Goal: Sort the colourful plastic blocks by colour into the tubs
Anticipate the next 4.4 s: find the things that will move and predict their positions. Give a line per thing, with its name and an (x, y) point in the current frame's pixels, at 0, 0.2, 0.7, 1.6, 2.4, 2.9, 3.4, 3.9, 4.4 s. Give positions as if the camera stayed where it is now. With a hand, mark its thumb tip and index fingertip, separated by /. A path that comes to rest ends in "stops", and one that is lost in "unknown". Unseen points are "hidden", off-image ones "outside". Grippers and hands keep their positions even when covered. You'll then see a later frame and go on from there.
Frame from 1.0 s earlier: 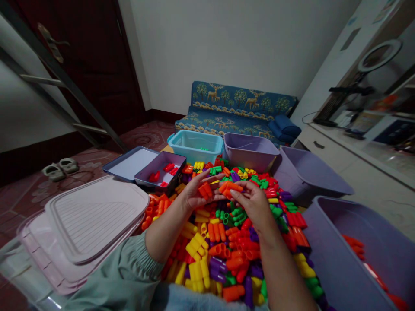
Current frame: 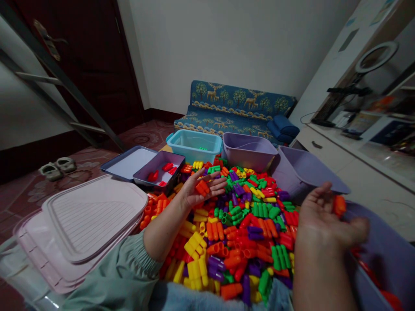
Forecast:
bunch of orange blocks: (202, 187) (203, 188) (211, 196) (229, 195) (228, 192) (248, 181) (225, 188) (240, 182) (349, 206)
left hand: (206, 169)/(219, 173) (204, 168)/(220, 173) (211, 167)/(228, 175) (202, 204)/(202, 201) (224, 189)/(219, 189) (223, 190)/(220, 191) (222, 184)/(216, 181) (222, 184)/(221, 183) (216, 185)/(215, 183)
right hand: (369, 220)/(352, 204) (327, 188)/(315, 182) (208, 204)/(205, 186) (226, 196)/(227, 186) (227, 188)/(224, 185) (245, 179)/(243, 174) (222, 189)/(224, 179) (235, 182)/(236, 182) (377, 223)/(353, 201)

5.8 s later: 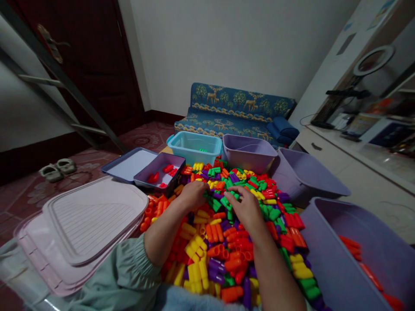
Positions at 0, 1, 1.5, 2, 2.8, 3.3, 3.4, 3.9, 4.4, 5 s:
bunch of green blocks: (225, 202) (231, 191) (226, 189) (231, 188) (229, 191) (225, 187) (226, 186) (226, 187) stops
left hand: (203, 199)/(210, 193) (216, 208)/(220, 193) (216, 195)/(219, 177) (227, 190)/(227, 184) (227, 191)/(224, 187) (225, 188)/(221, 185) (225, 187)/(221, 185) (225, 186)/(219, 185) (226, 187)/(221, 187) (226, 187)/(225, 191)
right hand: (226, 193)/(227, 191) (231, 192)/(234, 182) (230, 192)/(233, 183) (231, 189)/(233, 181) (228, 194)/(228, 184) (232, 199)/(230, 188) (239, 197)/(238, 186) (255, 212)/(255, 195) (260, 206)/(255, 200) (234, 188)/(234, 185)

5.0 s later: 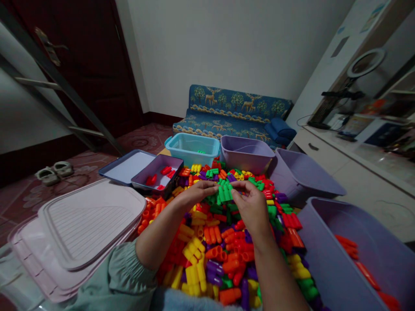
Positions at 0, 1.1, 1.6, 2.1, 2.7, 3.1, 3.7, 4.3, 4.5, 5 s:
bunch of green blocks: (224, 191) (221, 196) (215, 196) (203, 146) (200, 151) stops
heap of mixed colour blocks: (213, 259) (213, 259) (213, 259) (213, 259) (213, 259) (213, 259) (203, 270) (209, 232) (215, 206) (204, 225)
left hand: (223, 188)/(223, 192) (219, 187)/(220, 183) (222, 185)/(222, 183) unknown
right hand: (231, 189)/(232, 186) (223, 196)/(222, 187) (218, 194)/(217, 188) (205, 136)/(209, 134) (229, 211)/(225, 201) (241, 263)/(234, 226) (222, 298)/(209, 264) (222, 234)/(210, 213) (229, 210)/(223, 194) (205, 280)/(202, 235)

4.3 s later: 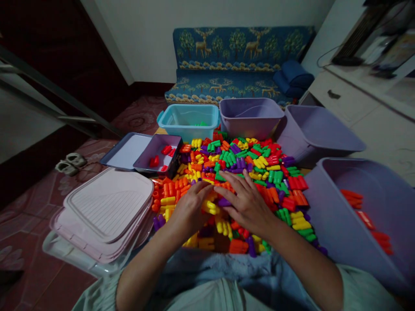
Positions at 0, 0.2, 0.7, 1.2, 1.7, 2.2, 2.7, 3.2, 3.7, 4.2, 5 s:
heap of mixed colour blocks: (217, 202) (220, 179) (212, 196) (214, 193) (217, 168) (215, 172) hidden hidden hidden hidden hidden
bunch of yellow blocks: hidden hidden hidden hidden hidden hidden (230, 153) (232, 154) (232, 157) (229, 161) (230, 156)
left hand: (205, 209)/(217, 189) (210, 188)/(218, 166) (198, 226)/(209, 199) (204, 213)/(215, 186) (212, 177)/(207, 155) (207, 183)/(214, 164) (226, 159)/(222, 141) (219, 157)/(219, 152) (224, 166)/(223, 154) (225, 167)/(226, 154) (226, 162)/(226, 151)
right hand: (228, 204)/(215, 188) (234, 182)/(227, 167) (217, 239)/(210, 207) (225, 212)/(209, 202) (229, 168)/(227, 156) (223, 187)/(216, 167) (237, 159)/(234, 148) (243, 157)/(240, 148) (239, 164)/(239, 151) (235, 166)/(231, 154) (227, 163)/(232, 148)

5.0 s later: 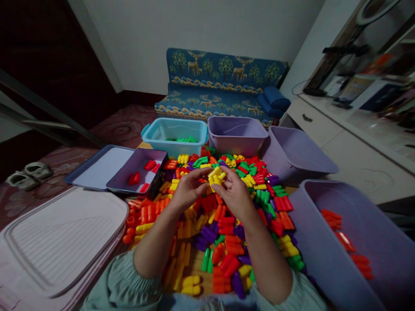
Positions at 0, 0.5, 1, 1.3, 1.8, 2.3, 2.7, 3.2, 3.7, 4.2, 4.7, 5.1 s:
bunch of yellow blocks: (217, 177) (239, 170) (301, 157) (299, 157) (297, 157) stops
bunch of yellow blocks: hidden hidden hidden hidden (233, 186) (212, 192) (213, 186) (217, 181) (232, 183) (255, 164) (278, 163) (296, 162)
left hand: (213, 183)/(213, 170) (215, 186)/(217, 176) (214, 185)/(217, 178) (210, 183)/(212, 178) (204, 190)/(213, 181) (205, 186)/(212, 182) (204, 186)/(212, 183) (213, 189)/(217, 180) (210, 185)/(212, 180) (207, 186)/(211, 179) (207, 185)/(210, 179) (204, 182)/(208, 176)
right hand: (213, 183)/(219, 167) (238, 170)/(240, 166) (315, 140)/(299, 146) (254, 162)/(251, 159) (237, 189)/(233, 187) (215, 197)/(214, 195) (216, 191)/(213, 186) (217, 187)/(219, 170) (234, 189)/(230, 176) (258, 168)/(257, 163) unknown

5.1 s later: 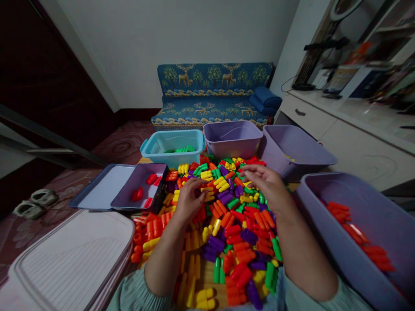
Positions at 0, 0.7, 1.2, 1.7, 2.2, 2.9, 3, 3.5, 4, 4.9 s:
bunch of purple blocks: hidden (223, 201) (223, 202) (223, 196) (221, 194) (222, 196) (221, 196) (212, 187) (217, 195) (222, 164)
left hand: (206, 190)/(209, 184) (203, 212)/(211, 205) (187, 224)/(187, 219) (194, 196)/(196, 193) (210, 184)/(213, 184) (229, 228)/(227, 203) (226, 222)/(226, 204) (213, 187)/(215, 187) (217, 196)/(218, 186) (221, 155)/(224, 156)
right hand: (246, 172)/(243, 169) (228, 206)/(218, 194) (224, 207)/(220, 198) (223, 197)/(221, 197) (221, 191)/(212, 185) (229, 196)/(224, 192) (228, 197)/(225, 193) (223, 191)/(226, 183) (218, 202)/(216, 192) (218, 171)/(218, 165)

